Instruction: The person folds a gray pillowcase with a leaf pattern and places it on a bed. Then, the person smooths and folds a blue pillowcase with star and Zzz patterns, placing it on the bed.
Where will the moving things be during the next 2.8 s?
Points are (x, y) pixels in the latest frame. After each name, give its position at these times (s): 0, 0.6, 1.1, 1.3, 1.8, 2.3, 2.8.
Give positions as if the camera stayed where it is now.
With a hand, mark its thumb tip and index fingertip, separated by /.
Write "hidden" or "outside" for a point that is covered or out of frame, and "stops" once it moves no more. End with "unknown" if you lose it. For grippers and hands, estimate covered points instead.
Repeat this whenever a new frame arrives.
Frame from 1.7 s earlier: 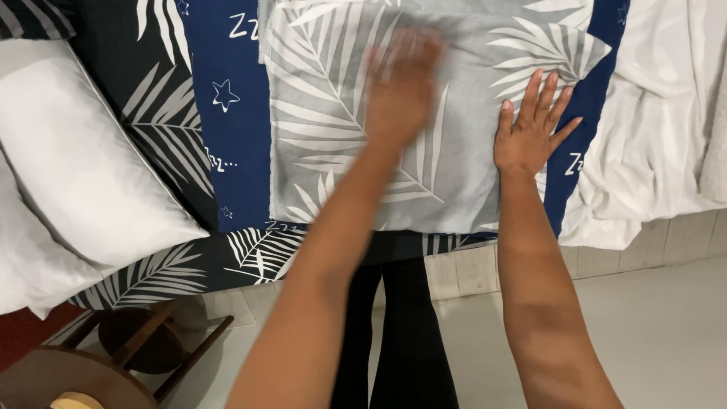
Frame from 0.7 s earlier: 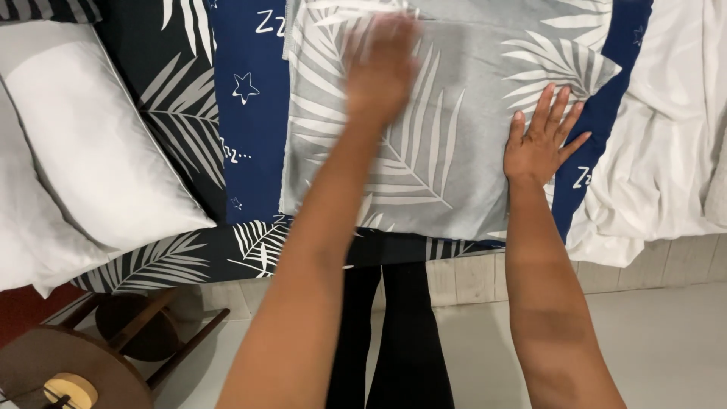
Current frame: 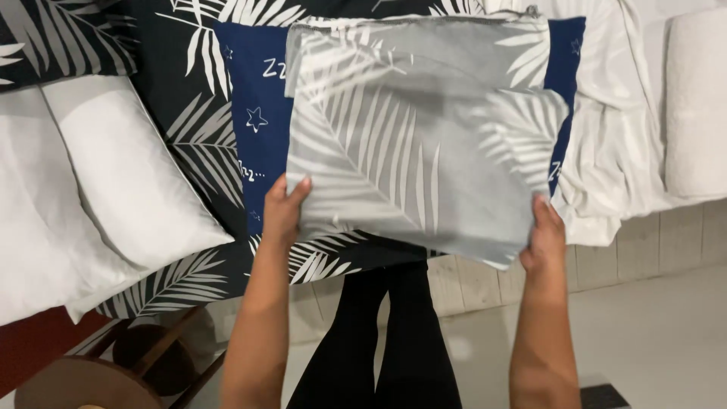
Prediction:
gray leaf-pattern pillowcase: (420, 139) (401, 155) (405, 152) (406, 150) (394, 148) stops
left hand: (309, 180)/(308, 171) (312, 282)/(301, 266) (292, 129)/(297, 130) (283, 100)/(283, 98) (482, 216)/(476, 178) (289, 189)/(269, 169) (293, 184)/(271, 167)
right hand: (539, 195)/(528, 189) (488, 277)/(492, 274) (532, 148)/(531, 147) (530, 139)/(535, 138) (491, 177)/(509, 156) (357, 209)/(365, 181) (462, 145)/(482, 119)

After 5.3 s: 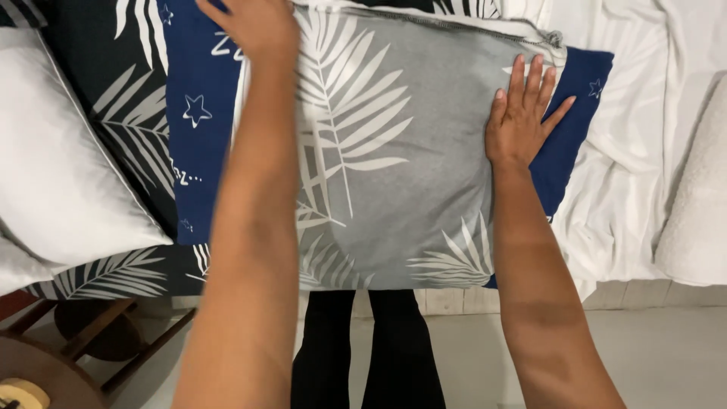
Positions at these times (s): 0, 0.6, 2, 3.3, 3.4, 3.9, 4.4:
gray leaf-pattern pillowcase: (386, 150) (386, 150) (386, 150) (415, 170) (412, 192) (426, 319) (494, 61)
right hand: (499, 92)/(519, 59) (499, 87)/(520, 54) (322, 201)/(321, 167) (508, 246)/(503, 239) (520, 262)/(509, 252) outside outside

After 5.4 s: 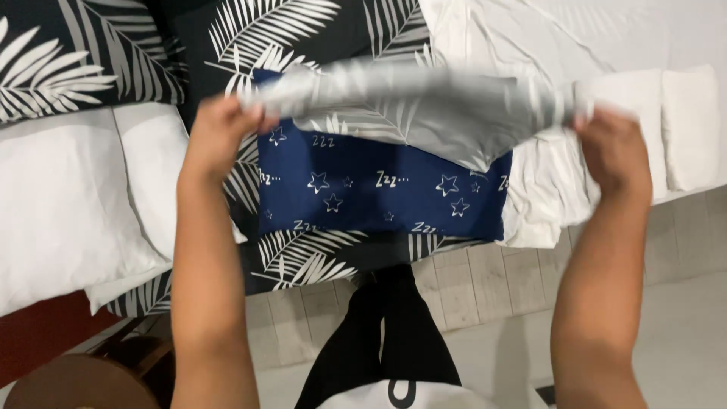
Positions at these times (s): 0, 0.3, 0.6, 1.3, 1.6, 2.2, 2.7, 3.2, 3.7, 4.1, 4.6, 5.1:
gray leaf-pattern pillowcase: (415, 108) (394, 184) (387, 186) (393, 180) (390, 158) (391, 146) (383, 150) (379, 152) (378, 133) (369, 132) (363, 120) (373, 127)
left hand: (262, 111)/(268, 107) (282, 227)/(286, 221) (287, 216)/(285, 208) (310, 155)/(291, 118) (316, 115)/(289, 85) (402, 106)/(407, 92) (358, 94)/(367, 84) (293, 98)/(289, 103) (296, 97)/(290, 92) (302, 127)/(294, 120) (268, 139)/(269, 129) (297, 97)/(297, 97)
right hand: (575, 124)/(574, 123) (503, 250)/(498, 238) (488, 250)/(497, 241) (491, 176)/(497, 162) (479, 128)/(484, 111) (478, 143)/(479, 135) (475, 121)/(477, 116) (474, 123)/(474, 128) (457, 107)/(464, 97) (446, 130)/(451, 108) (476, 159)/(482, 146) (470, 109)/(474, 110)

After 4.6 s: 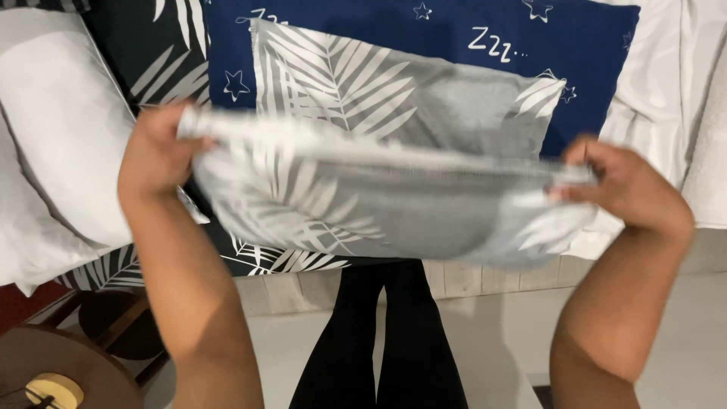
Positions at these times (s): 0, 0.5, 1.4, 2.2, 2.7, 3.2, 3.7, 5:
gray leaf-pattern pillowcase: (392, 165) (399, 150) stops
left hand: (225, 140)/(224, 124) (270, 55)/(270, 53) (270, 220)/(265, 213) (375, 98)/(373, 59) (321, 89)/(304, 54) (401, 105)/(385, 65) (397, 75)/(393, 35) (424, 173)/(430, 141)
right hand: (549, 191)/(565, 175) (545, 91)/(551, 92) (498, 248)/(499, 244) (491, 110)/(522, 83) (340, 83)/(349, 40) (530, 81)/(557, 52) (528, 85)/(556, 57) (499, 144)/(530, 116)

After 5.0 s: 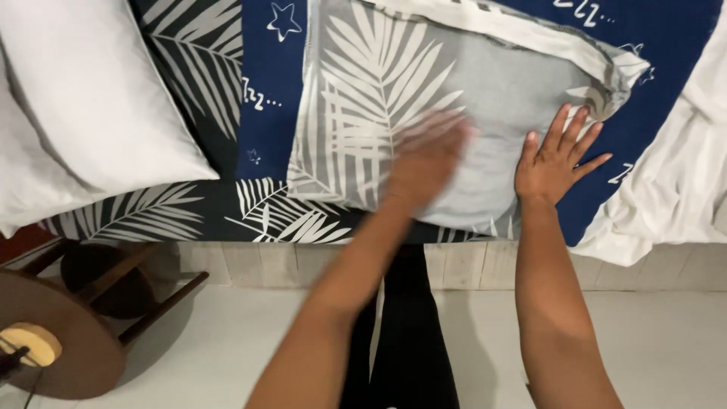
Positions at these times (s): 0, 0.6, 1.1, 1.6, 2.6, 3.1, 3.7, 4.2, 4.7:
gray leaf-pattern pillowcase: (443, 114) (443, 114) (464, 117) (448, 116) (448, 116) (448, 116) (449, 111) (478, 86) (497, 36)
left hand: (447, 154)/(458, 120) (308, 153)/(290, 141) (306, 173)/(297, 162) (337, 186)/(320, 163) (309, 156)/(294, 126) (434, 170)/(427, 133) (331, 46)/(306, 7) outside outside
right hand: (530, 130)/(567, 105) (495, 184)/(538, 167) (524, 221)/(541, 222) (526, 237)/(544, 232) (411, 190)/(411, 170) (527, 184)/(561, 161) (579, 118)/(615, 104) (717, 73)/(724, 43) outside

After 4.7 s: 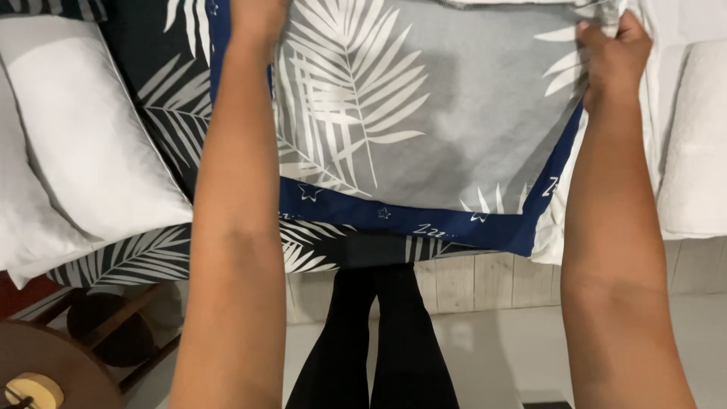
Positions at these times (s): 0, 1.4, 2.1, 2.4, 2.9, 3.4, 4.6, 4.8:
gray leaf-pattern pillowcase: (423, 100) (409, 159) (419, 165) (419, 165) (419, 165) (419, 165) (576, 21) (431, 87)
left hand: outside (291, 140)/(284, 131) (499, 206)/(499, 165) (344, 126)/(340, 93) (336, 124)/(330, 91) (467, 166)/(464, 131) unknown
right hand: (579, 30)/(589, 16) (545, 169)/(554, 169) (482, 171)/(517, 156) (491, 174)/(518, 153) (429, 150)/(450, 125) (505, 155)/(536, 138) (633, 66)/(641, 41) (570, 168)/(562, 153)

